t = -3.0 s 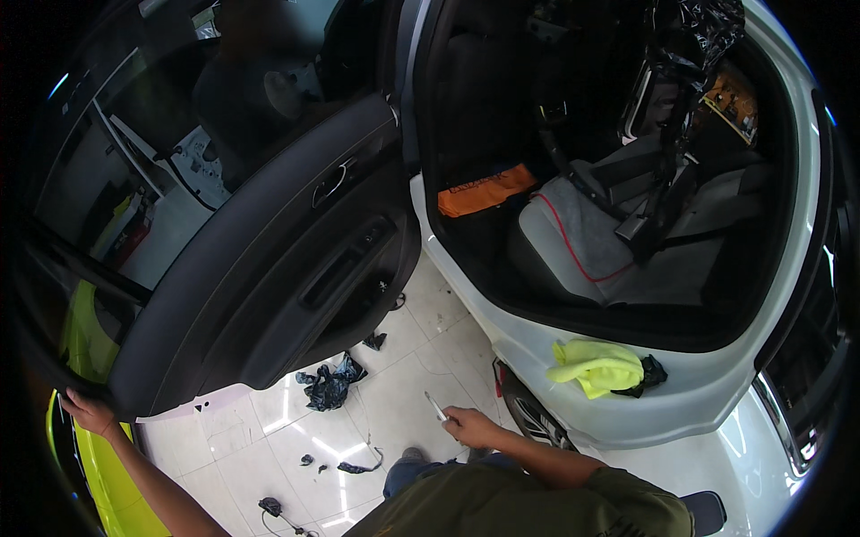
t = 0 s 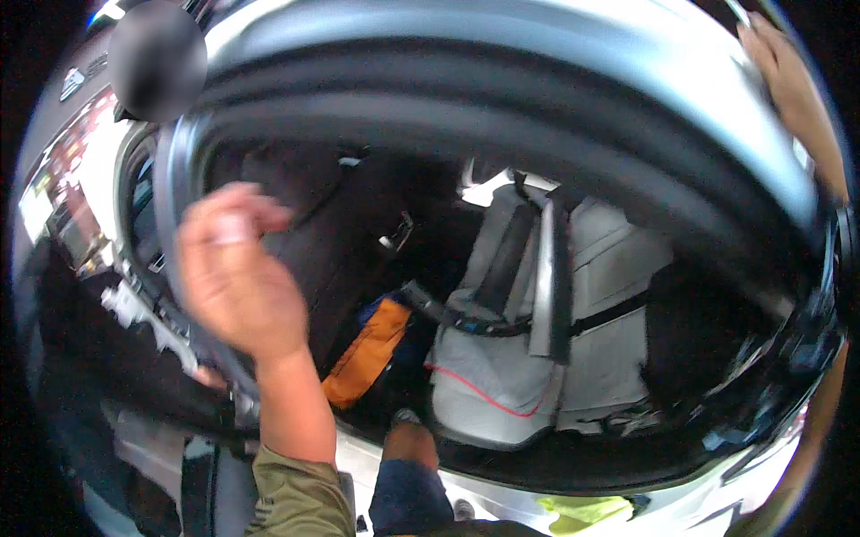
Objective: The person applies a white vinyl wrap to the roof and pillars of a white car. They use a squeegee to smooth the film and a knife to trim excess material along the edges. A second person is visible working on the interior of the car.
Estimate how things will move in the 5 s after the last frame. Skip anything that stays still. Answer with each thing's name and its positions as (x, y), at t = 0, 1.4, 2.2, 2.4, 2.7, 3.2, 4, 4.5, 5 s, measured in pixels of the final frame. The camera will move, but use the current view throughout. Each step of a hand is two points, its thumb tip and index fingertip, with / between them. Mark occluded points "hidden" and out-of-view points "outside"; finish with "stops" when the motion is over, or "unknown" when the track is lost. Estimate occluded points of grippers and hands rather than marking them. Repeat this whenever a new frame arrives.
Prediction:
slim silver utility knife: (738, 12) outside outside outside stops
crumpled dark vinyl wrap sheet: (793, 349) (182, 142) (167, 98) (175, 98) (170, 86) (164, 53) (221, 86) (191, 154) (189, 48)
left hand: (215, 225)/(225, 198) (135, 100)/(154, 79) (156, 108)/(149, 80) (156, 102)/(156, 83) (156, 101)/(151, 89) (159, 119)/(156, 108) (168, 109)/(168, 68) (176, 105)/(155, 80) (170, 110)/(181, 100)
right hand: (732, 40)/(728, 23) outside outside outside (172, 85)/(147, 77) (160, 83)/(156, 93) (197, 46)/(174, 53) unknown

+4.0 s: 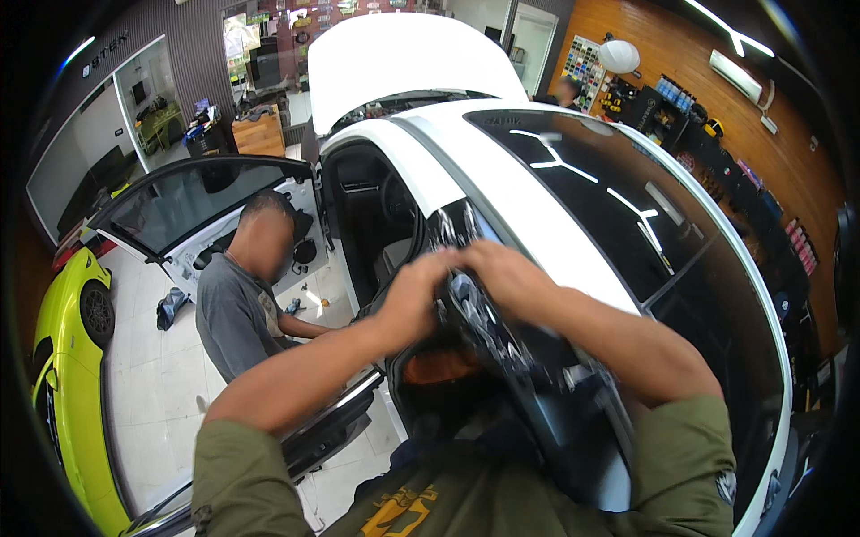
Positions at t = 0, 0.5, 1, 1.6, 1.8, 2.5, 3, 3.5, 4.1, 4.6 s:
crumpled dark vinyl wrap sheet: (481, 309) (452, 320) (476, 260) (434, 304) (401, 273) (437, 307) (442, 340) (485, 315) (525, 414) (512, 332)
left hand: (448, 297)/(456, 257) (451, 269)/(440, 219) (442, 242)/(452, 237) (448, 285)/(440, 244) (443, 282)/(420, 224) (435, 270)/(450, 259) (467, 344)/(461, 262) (462, 299)/(481, 272) (484, 442)/(517, 408) (477, 357)/(496, 322)
right hand: (480, 282)/(465, 263) (480, 300)/(446, 223) (457, 235)/(455, 229) (477, 260)/(464, 229) (454, 231)/(454, 232) (463, 240)/(464, 243) (488, 345)/(470, 304) (510, 295)/(493, 257) (542, 429)/(531, 401) (546, 338)/(535, 266)

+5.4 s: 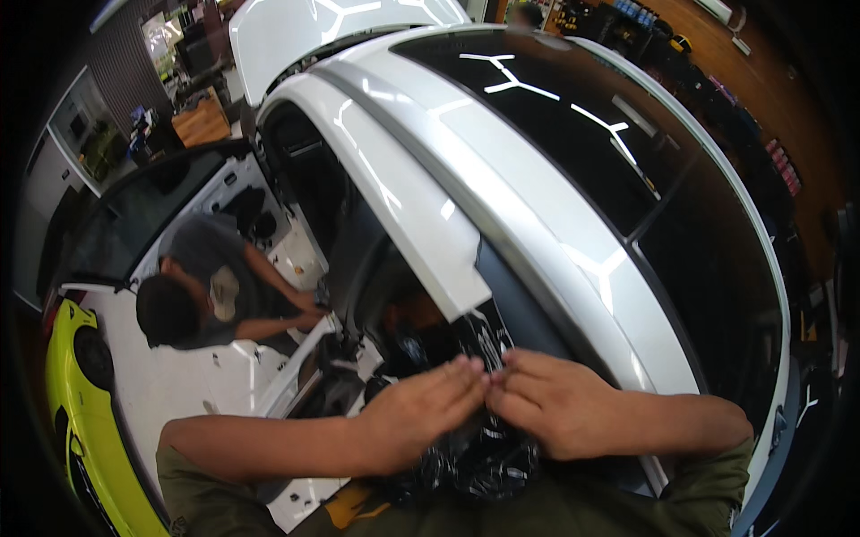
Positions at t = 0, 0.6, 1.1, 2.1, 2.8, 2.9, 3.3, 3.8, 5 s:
crumpled dark vinyl wrap sheet: (481, 443) (458, 430) (477, 407) (445, 393) stops
dark vinyl offcut strip: hidden hidden hidden (497, 262) (531, 275) (613, 326) (559, 336) (527, 289) hidden
left hand: (445, 421)/(483, 378) (435, 380)/(470, 345) (424, 386)/(461, 351) (499, 279)/(480, 277) (542, 296)/(517, 303) (591, 325)/(566, 323) (534, 349)/(532, 326) (543, 228)/(537, 226) (516, 191)/(505, 194)
right hand: (512, 418)/(494, 392) (514, 448)/(485, 408) (537, 236)/(490, 214) (521, 280)/(525, 267) (548, 284)/(535, 254) (561, 288)/(548, 250) (569, 291)/(555, 255) (542, 320)/(546, 320) unknown

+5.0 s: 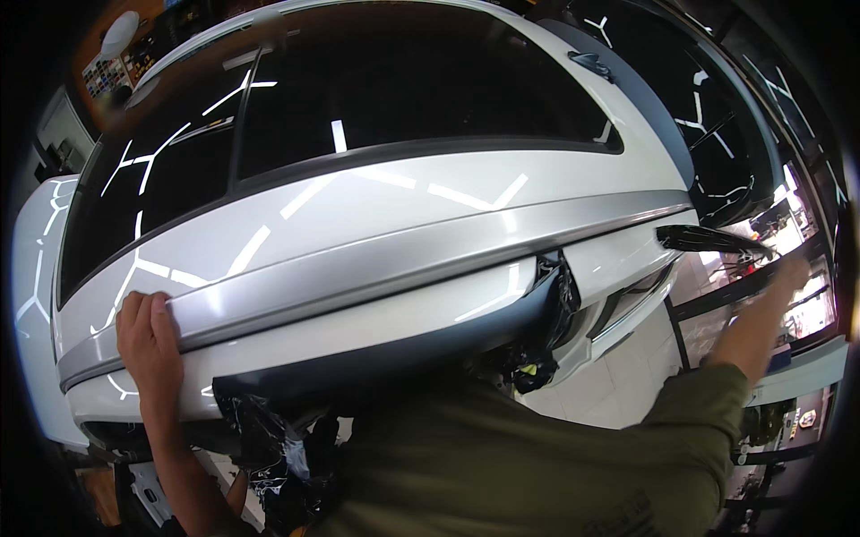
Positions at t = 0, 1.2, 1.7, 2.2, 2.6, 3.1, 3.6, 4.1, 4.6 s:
dark vinyl offcut strip: (712, 242) (724, 361) hidden (79, 342) (104, 221) (288, 148) outside hidden hidden
left hand: (154, 301)/(161, 303) (169, 282)/(171, 289) (188, 315)/(145, 278) (72, 398)/(60, 344) (146, 351)/(116, 313) (143, 303)/(144, 316) (142, 297)/(148, 312) (137, 312)/(143, 328) (137, 299)/(146, 320)
right hand: (791, 253)/(786, 252) (781, 319)/(774, 309) unknown

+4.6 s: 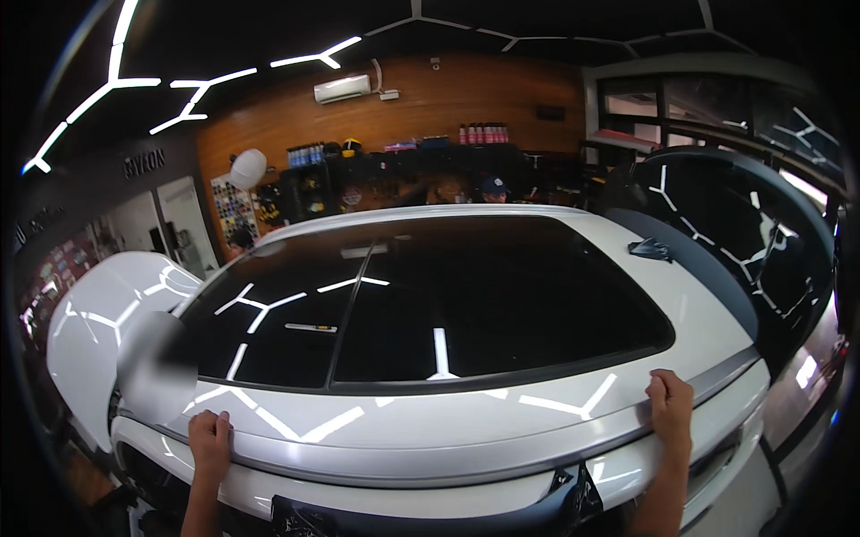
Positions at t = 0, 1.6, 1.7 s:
slim silver utility knife: (310, 328) (301, 323) (290, 320)
right hand: (652, 382)/(649, 379) (311, 329)/(301, 317) (309, 330)/(298, 317)

